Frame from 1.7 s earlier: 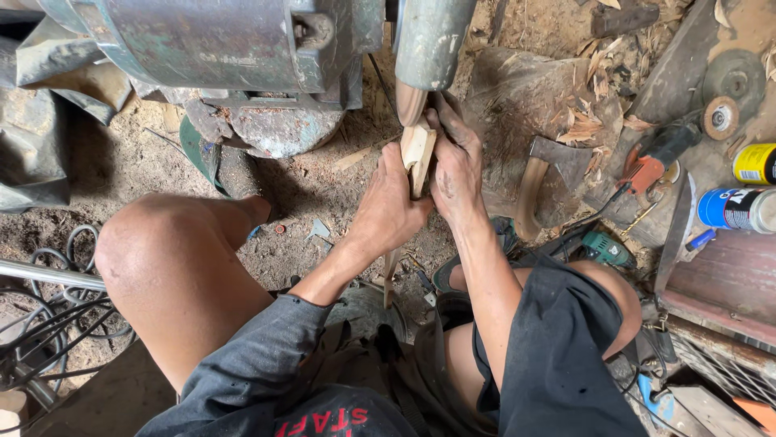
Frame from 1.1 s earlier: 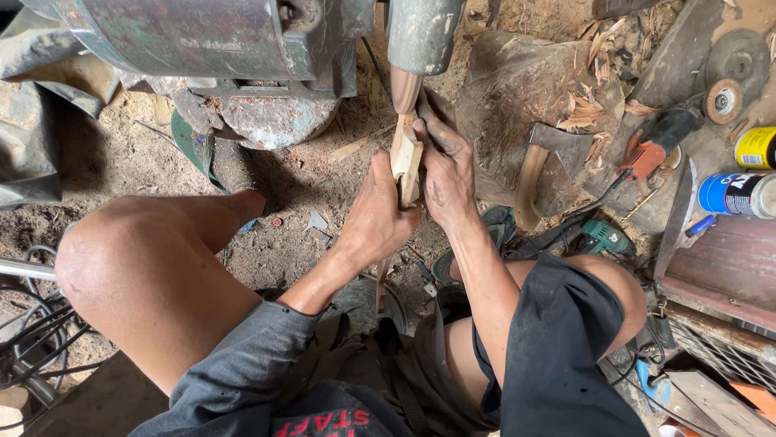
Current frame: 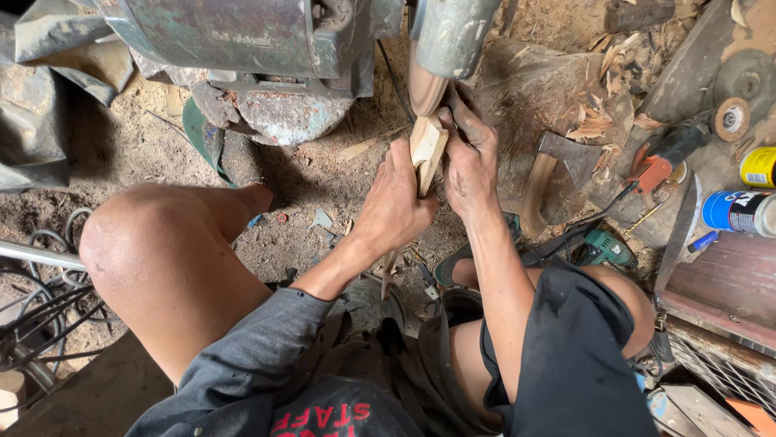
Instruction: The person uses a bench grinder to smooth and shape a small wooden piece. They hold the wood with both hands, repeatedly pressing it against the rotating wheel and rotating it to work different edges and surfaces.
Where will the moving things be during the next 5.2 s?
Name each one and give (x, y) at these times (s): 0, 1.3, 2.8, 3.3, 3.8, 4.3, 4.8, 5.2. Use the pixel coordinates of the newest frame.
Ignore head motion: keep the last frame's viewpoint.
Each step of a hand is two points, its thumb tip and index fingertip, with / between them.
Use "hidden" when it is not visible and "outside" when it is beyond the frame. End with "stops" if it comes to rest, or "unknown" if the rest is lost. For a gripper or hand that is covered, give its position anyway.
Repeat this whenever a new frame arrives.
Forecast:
carved light wooden piece: (426, 152) (422, 165) (407, 184) (444, 197) (468, 133) (443, 124) stops
left hand: (422, 200)/(408, 157) (406, 224)/(401, 184) (398, 213)/(394, 162) (411, 206)/(449, 172) (424, 208)/(436, 200) (427, 146)/(434, 139) (417, 116)/(419, 112) (413, 114)/(421, 108)
right hand: (443, 114)/(439, 84) (439, 154)/(445, 117) (470, 157)/(465, 129) (486, 197)/(452, 151) (497, 107)/(460, 98) (479, 41)/(466, 19) (456, 15)/(452, 1) (452, 17)/(449, 5)

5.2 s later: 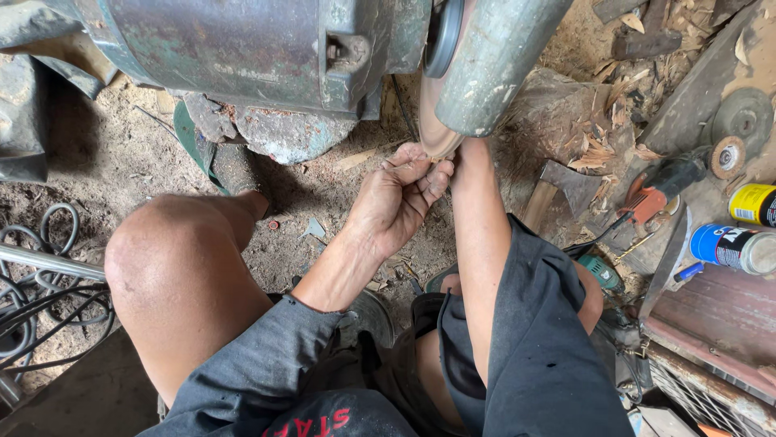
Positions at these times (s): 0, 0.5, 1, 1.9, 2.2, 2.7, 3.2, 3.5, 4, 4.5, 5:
carved light wooden piece: (444, 155) (442, 158) (441, 162) (457, 165) (450, 164) (439, 161) (435, 165) (444, 168) (441, 165) (438, 163) (435, 168)
left hand: (420, 153)/(428, 148) (421, 163)/(437, 147) (417, 168)/(423, 158) (425, 181)/(431, 171) (421, 165)/(423, 159) (417, 168)/(421, 156) (414, 177)/(418, 167) (420, 181)/(426, 172) (422, 162)/(427, 154) (420, 164)/(426, 159) (418, 177)/(425, 172)
right hand: (466, 46)/(462, 27) (459, 55)/(457, 38) (456, 67)/(454, 50) (470, 70)/(467, 56) (465, 60)/(463, 48) (455, 68)/(454, 55) (455, 72)/(455, 60) (459, 78)/(459, 67) (465, 66)/(465, 58) (463, 63)/(463, 54) (462, 78)/(462, 71)

